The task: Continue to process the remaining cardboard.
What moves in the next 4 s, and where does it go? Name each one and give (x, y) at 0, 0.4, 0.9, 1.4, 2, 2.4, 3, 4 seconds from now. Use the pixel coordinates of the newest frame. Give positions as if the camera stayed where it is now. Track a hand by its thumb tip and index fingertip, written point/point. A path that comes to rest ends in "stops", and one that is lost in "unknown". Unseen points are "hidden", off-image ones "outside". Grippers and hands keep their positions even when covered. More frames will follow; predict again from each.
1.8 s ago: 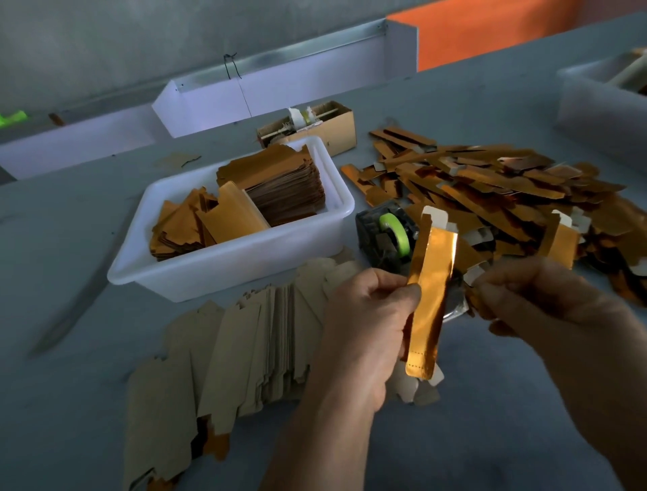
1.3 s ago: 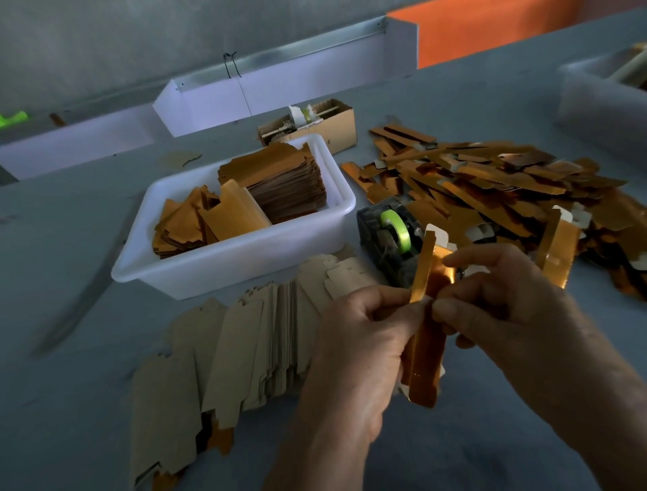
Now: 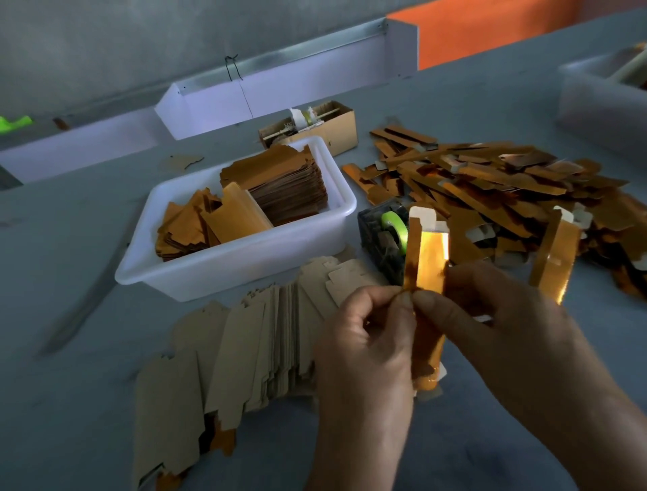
gold cardboard box sleeve: (427, 299) (462, 248) (497, 246) stops
gold cardboard box sleeve: hidden hidden (390, 322) (389, 330) (390, 324) (386, 326) (373, 314) (427, 331)
left hand: (413, 294)/(427, 299) (429, 293)/(410, 257) (393, 401)/(390, 356) (382, 353)/(375, 305) (380, 310)/(342, 257) (393, 304)/(384, 289) (391, 296)/(407, 317) (415, 324)/(418, 299)
right hand: (425, 313)/(425, 299) (456, 238)/(459, 223) (471, 268)/(471, 244) (422, 330)/(412, 318) (425, 329)/(404, 322) (411, 330)/(405, 327) (403, 346)/(391, 329) (419, 317)/(403, 303)

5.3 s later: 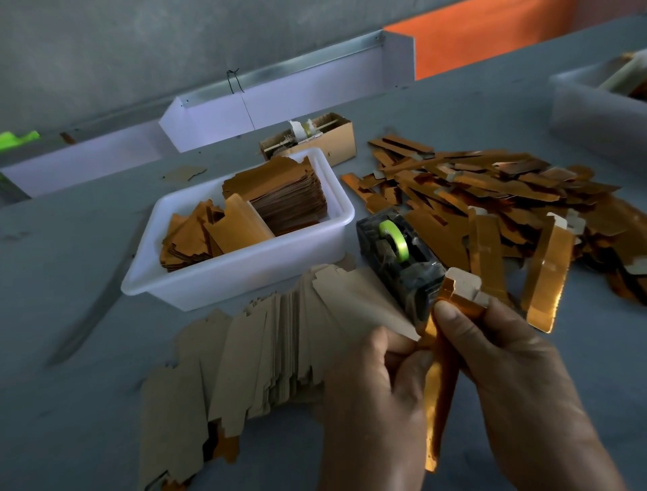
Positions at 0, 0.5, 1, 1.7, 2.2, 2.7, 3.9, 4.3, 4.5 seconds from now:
gold cardboard box sleeve: (445, 359) (397, 308) (396, 313) (443, 290) (436, 297) (428, 315) (431, 325) (442, 296) (442, 289)
left hand: (429, 337)/(426, 343) (379, 289)/(383, 302) (378, 292)/(381, 299) (429, 271)/(432, 279) (427, 280)/(431, 288) (426, 301)/(432, 304) (448, 306)/(438, 318) (424, 312)/(443, 322) (423, 308)/(435, 312)
right hand: (448, 311)/(426, 306) (422, 268)/(426, 274) (438, 261)/(435, 267) (442, 289)/(439, 283) (493, 307)/(470, 292) (461, 318)/(426, 292) (441, 325)/(440, 291) (420, 320)/(443, 302) (409, 321)/(454, 301)

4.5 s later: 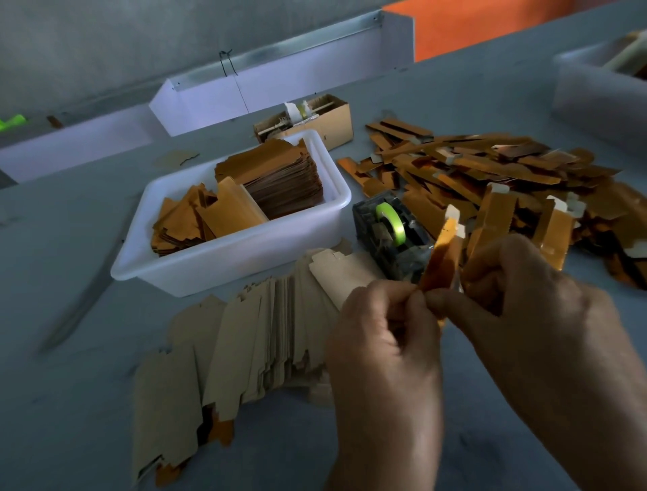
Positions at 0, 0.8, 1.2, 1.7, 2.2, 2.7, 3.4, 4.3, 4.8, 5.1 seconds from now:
gold cardboard box sleeve: (442, 268) (499, 206) stops
gold cardboard box sleeve: (344, 275) (344, 275) (376, 311) (419, 306) (395, 306) (389, 293) (432, 338) (457, 331) (390, 289) (398, 291)
left hand: (421, 290)/(433, 293) (401, 376)/(375, 320) (366, 325)/(368, 333) (427, 345)/(416, 319) (402, 299)/(386, 283) (402, 294)/(409, 305) (419, 318)/(420, 312) (425, 321)/(424, 323) (364, 273)/(371, 283) (372, 279)/(383, 288)
right hand: (407, 303)/(453, 282) (503, 193)/(533, 173) (466, 253)/(459, 244) (445, 282)/(414, 281) (440, 308)/(418, 294) (426, 298)/(404, 304) (428, 314)/(404, 294) (446, 308)/(426, 321) (431, 248)/(429, 253) (417, 251)/(421, 259)

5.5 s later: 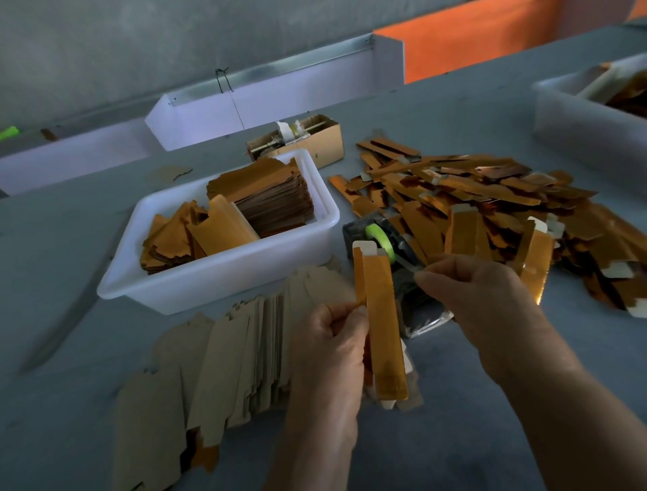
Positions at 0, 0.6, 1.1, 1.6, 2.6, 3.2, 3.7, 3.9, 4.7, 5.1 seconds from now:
gold cardboard box sleeve: (380, 320) (405, 309) (432, 305) (427, 308) (428, 315) (419, 300) (497, 247) (501, 256) stops
gold cardboard box sleeve: hidden hidden hidden (329, 292) (329, 292) (329, 292) (329, 292) (329, 292) (393, 321) (382, 331)
left hand: (361, 301)/(370, 306) (384, 289)/(392, 300) (415, 285)/(419, 290) (415, 289)/(423, 295) (410, 299)/(427, 308) (405, 301)/(413, 301) (415, 338)/(383, 293) (390, 417)/(375, 359) (346, 328)/(321, 285) (397, 325)/(381, 306)
right hand: (415, 271)/(418, 279) (432, 296)/(434, 304) (429, 308)/(433, 316) (480, 329)/(449, 309) (409, 310)/(428, 291) (403, 323)/(422, 298) (485, 232)/(487, 226) (507, 241)/(553, 212) (420, 344)/(390, 325) (402, 348)/(409, 335)

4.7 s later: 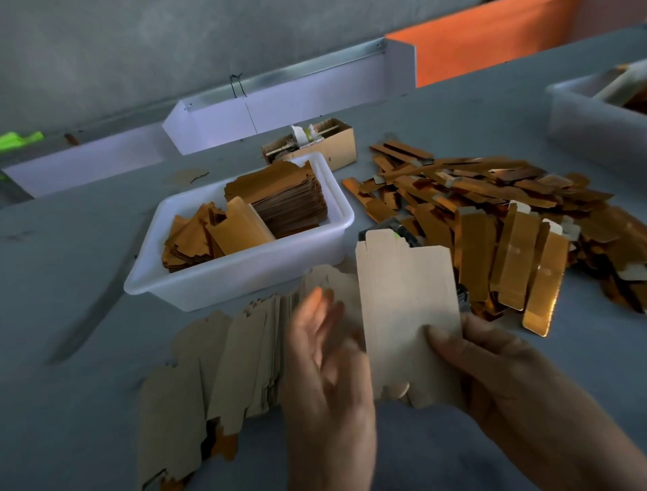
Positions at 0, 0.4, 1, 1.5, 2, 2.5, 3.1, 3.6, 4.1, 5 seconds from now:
gold cardboard box sleeve: (408, 318) (398, 328) (389, 314) (423, 364) (437, 331) (445, 344) (401, 299) (425, 308) (432, 306) (441, 297)
left hand: (363, 324)/(339, 282) (412, 323)/(396, 304) (401, 301)/(416, 342) (421, 351)/(420, 349) (405, 388)/(398, 332) (429, 350)/(417, 340) (388, 295)/(399, 303) (414, 304)/(426, 310) (423, 301)/(431, 308) (432, 293)/(434, 299)
right hand: (435, 341)/(405, 322) (418, 344)/(424, 333) (390, 345)/(388, 310) (425, 351)/(402, 342) (421, 339)/(401, 319) (447, 328)/(421, 339) (431, 274)/(432, 283) (427, 279)/(421, 287) (451, 297)/(452, 304) (480, 309)/(474, 304)

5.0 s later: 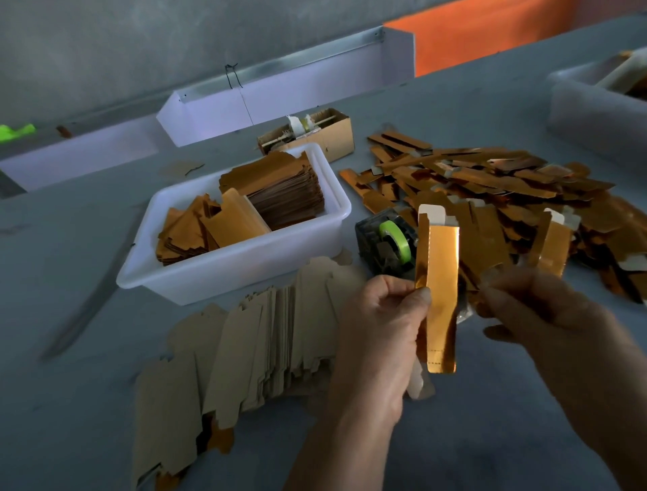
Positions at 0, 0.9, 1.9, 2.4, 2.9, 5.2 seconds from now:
gold cardboard box sleeve: (439, 289) (443, 311) (441, 313) (484, 279) stops
gold cardboard box sleeve: hidden (350, 289) (350, 289) (371, 324) (353, 317) (439, 315)
left hand: (430, 284)/(432, 290) (444, 304)/(457, 308) (418, 301)/(444, 296) (376, 310)/(320, 279) (346, 293)/(345, 303) (438, 364)/(443, 328)
right hand: (479, 300)/(473, 295) (434, 313)/(448, 287) (436, 315)/(430, 303) (500, 224)/(529, 198) (449, 294)/(444, 282) (420, 313)/(406, 323)

